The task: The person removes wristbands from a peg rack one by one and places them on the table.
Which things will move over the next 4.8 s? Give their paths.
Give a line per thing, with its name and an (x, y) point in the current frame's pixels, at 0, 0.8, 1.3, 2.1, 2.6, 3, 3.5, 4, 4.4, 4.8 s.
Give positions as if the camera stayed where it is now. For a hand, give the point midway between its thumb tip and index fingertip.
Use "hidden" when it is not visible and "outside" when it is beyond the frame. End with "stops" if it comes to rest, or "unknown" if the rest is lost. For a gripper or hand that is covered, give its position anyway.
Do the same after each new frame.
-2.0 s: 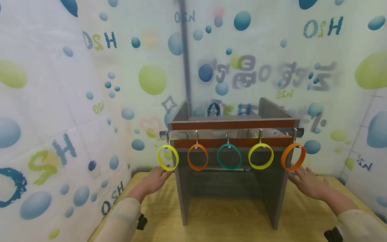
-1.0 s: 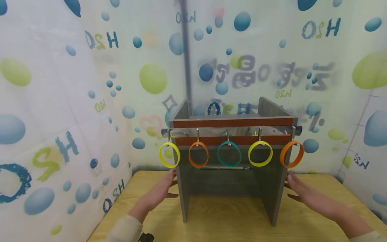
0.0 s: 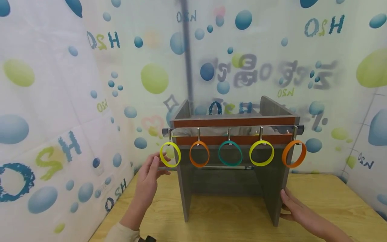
yellow wristband: (170, 155) (170, 155) (169, 156) (170, 157) (170, 157) (171, 157) (170, 157) (168, 160) (177, 170) (191, 181)
left hand: (160, 155) (162, 161) (161, 161) (163, 162) (162, 162) (163, 163) (162, 164) (163, 153) (170, 161) (181, 175)
right hand: (277, 187) (270, 196) (272, 195) (278, 181) (281, 177) stops

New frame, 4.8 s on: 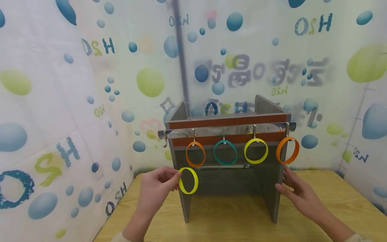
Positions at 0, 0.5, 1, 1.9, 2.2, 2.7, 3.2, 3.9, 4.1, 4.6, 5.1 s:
yellow wristband: (188, 181) (233, 209) (273, 241) (285, 241) outside (285, 241) stops
left hand: (178, 176) (222, 206) (259, 236) (272, 241) stops

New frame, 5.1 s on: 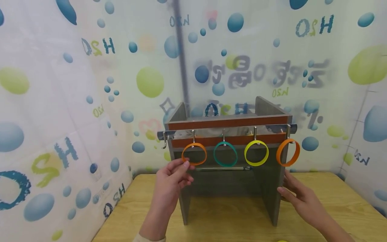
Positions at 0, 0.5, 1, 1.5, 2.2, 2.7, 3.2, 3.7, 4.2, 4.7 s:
orange wristband: (194, 154) (190, 149) (202, 161) (218, 180) (243, 218) (256, 235) outside stops
left hand: (186, 162) (182, 158) (191, 167) (205, 182) (231, 214) (243, 233) outside outside outside (245, 238)

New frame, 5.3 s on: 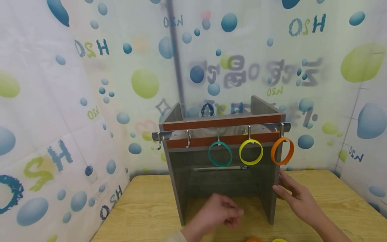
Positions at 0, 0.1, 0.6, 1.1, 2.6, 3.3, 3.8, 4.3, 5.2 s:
teal wristband: (220, 154) (220, 154) (220, 154) (220, 155) (218, 154) (218, 148) (218, 153) (219, 156) (211, 169)
left hand: (239, 214) (239, 210) (229, 185) (214, 162) (209, 159) (207, 149) (208, 155) (208, 158) (200, 170)

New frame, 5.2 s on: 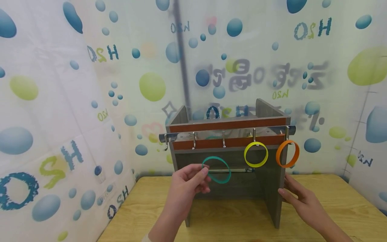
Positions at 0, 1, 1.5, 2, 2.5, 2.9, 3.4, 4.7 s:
teal wristband: (216, 170) (215, 199) (221, 215) (225, 226) (230, 236) (230, 241) stops
left hand: (206, 170) (206, 197) (211, 213) (216, 225) (220, 236) outside stops

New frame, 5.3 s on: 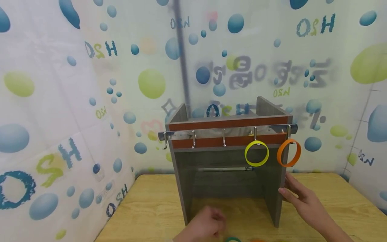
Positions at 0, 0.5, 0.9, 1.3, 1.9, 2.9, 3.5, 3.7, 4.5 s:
yellow wristband: (257, 153) (257, 153) (256, 153) (259, 152) (261, 146) (261, 151) (254, 159) (251, 161) (240, 169)
left hand: (223, 225) (240, 164) (247, 160) (248, 154) (250, 148) (248, 154) (242, 161) (240, 163) (230, 172)

